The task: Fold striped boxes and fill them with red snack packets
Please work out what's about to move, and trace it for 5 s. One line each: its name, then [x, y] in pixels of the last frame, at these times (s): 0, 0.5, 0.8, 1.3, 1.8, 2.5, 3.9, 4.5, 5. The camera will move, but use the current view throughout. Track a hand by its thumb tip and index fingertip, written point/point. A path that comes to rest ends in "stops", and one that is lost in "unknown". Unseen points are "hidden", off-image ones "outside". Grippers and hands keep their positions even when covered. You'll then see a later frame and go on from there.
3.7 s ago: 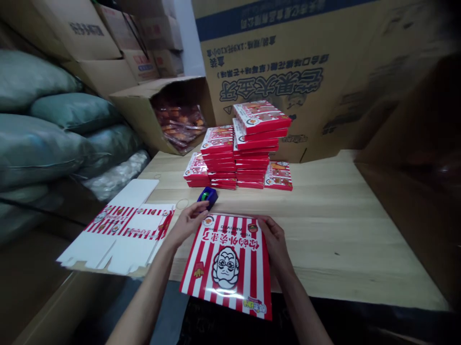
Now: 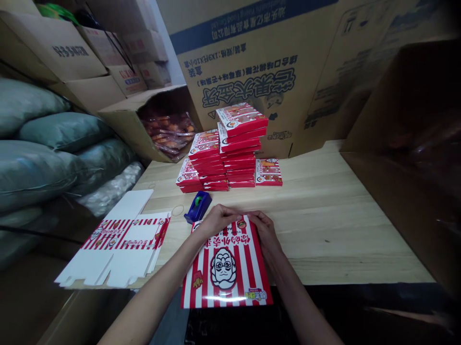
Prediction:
red-and-white striped box with cartoon face: [225, 264] [224, 264] [221, 268] [232, 262] [232, 258] [226, 264] [219, 271] [225, 274] [221, 274]
left hand: [243, 217]/[242, 223] [245, 215]/[243, 220] [244, 222]/[245, 222] [250, 223]/[250, 221] [248, 217]/[246, 224] [254, 217]/[250, 226] [202, 224]/[202, 229] [200, 231]/[201, 232] [199, 228]/[199, 230]
right hand: [247, 215]/[249, 216] [247, 216]/[250, 216] [255, 223]/[253, 219] [255, 223]/[257, 219] [255, 225]/[251, 216] [254, 224]/[254, 219] [241, 223]/[243, 222] [229, 229]/[224, 231] [232, 228]/[231, 232]

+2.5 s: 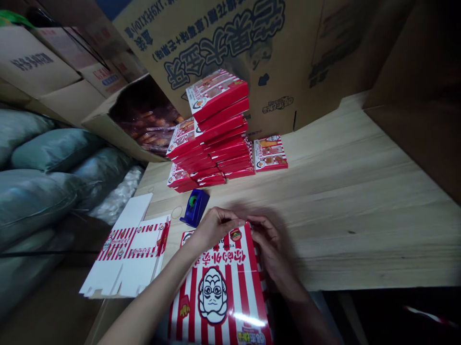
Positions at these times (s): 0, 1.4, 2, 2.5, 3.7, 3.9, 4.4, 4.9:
left hand: [248, 222]/[246, 231] [188, 235]/[193, 238] [186, 246]/[192, 243] [185, 241]/[190, 240] [181, 213]/[184, 210] [182, 222]/[184, 218] [179, 238]/[183, 225] [217, 203]/[224, 190]
right hand: [249, 230]/[250, 221] [231, 231]/[236, 228] [220, 237]/[216, 239] [223, 237]/[223, 241] [223, 239]/[225, 241] [223, 239]/[224, 240] [223, 238]/[224, 241] [225, 237]/[216, 238]

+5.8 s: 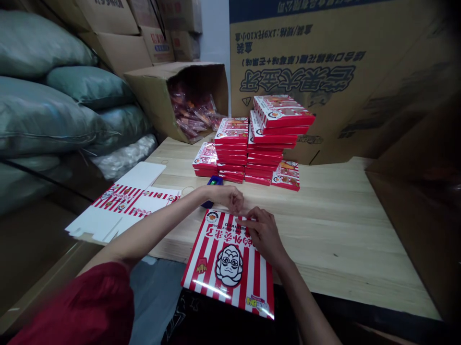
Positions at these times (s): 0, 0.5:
left hand: [237, 219]/[240, 211] [220, 217]/[223, 219]

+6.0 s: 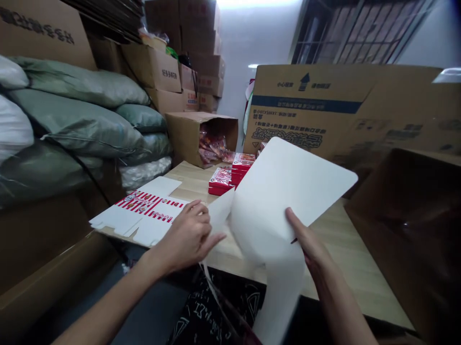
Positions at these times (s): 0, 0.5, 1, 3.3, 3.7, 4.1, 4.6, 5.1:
striped folding box with white flaps: [267, 240] [268, 263] [255, 319] outside outside [239, 340] [250, 323] [248, 329]
left hand: [223, 236]/[208, 245] [187, 228]/[181, 239] [278, 290]/[281, 294] [227, 261]/[225, 257] unknown
right hand: [287, 205]/[282, 206] [321, 242]/[316, 231] [289, 290]/[264, 270] outside outside [297, 304]/[293, 293] [293, 279]/[281, 273] [242, 299]/[227, 279]

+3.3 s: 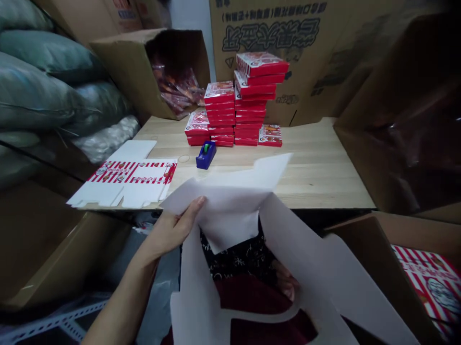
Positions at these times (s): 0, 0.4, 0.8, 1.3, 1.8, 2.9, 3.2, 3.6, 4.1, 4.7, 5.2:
striped folding box with white flaps: [249, 268] [243, 270] [233, 255] [238, 243] [239, 246] [246, 253] [235, 250] [234, 252] [240, 258] [235, 252] [234, 249]
right hand: [288, 256]/[274, 249] [276, 259]/[271, 255] [282, 218]/[279, 211] [277, 200]/[266, 198] [233, 227]/[218, 216] [285, 240]/[270, 233] [264, 237]/[270, 217] [264, 241]/[268, 223] [282, 233]/[276, 224] [256, 245]/[256, 221] [257, 238]/[251, 219]

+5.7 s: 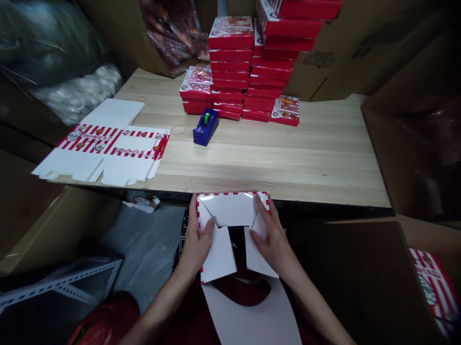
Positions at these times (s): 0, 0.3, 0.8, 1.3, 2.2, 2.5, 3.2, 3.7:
left hand: [214, 216]/[196, 192] [214, 216]/[196, 194] [209, 216]/[196, 188] [212, 226]/[195, 197] [218, 228]/[196, 200] [217, 225]/[195, 201] [224, 236]/[228, 252] [229, 266]/[238, 263]
right hand: [254, 227]/[260, 196] [257, 218]/[267, 190] [256, 216]/[257, 190] [260, 233]/[273, 201] [258, 220]/[280, 195] [295, 333]/[270, 258] [266, 241]/[261, 255] [270, 250]/[264, 264]

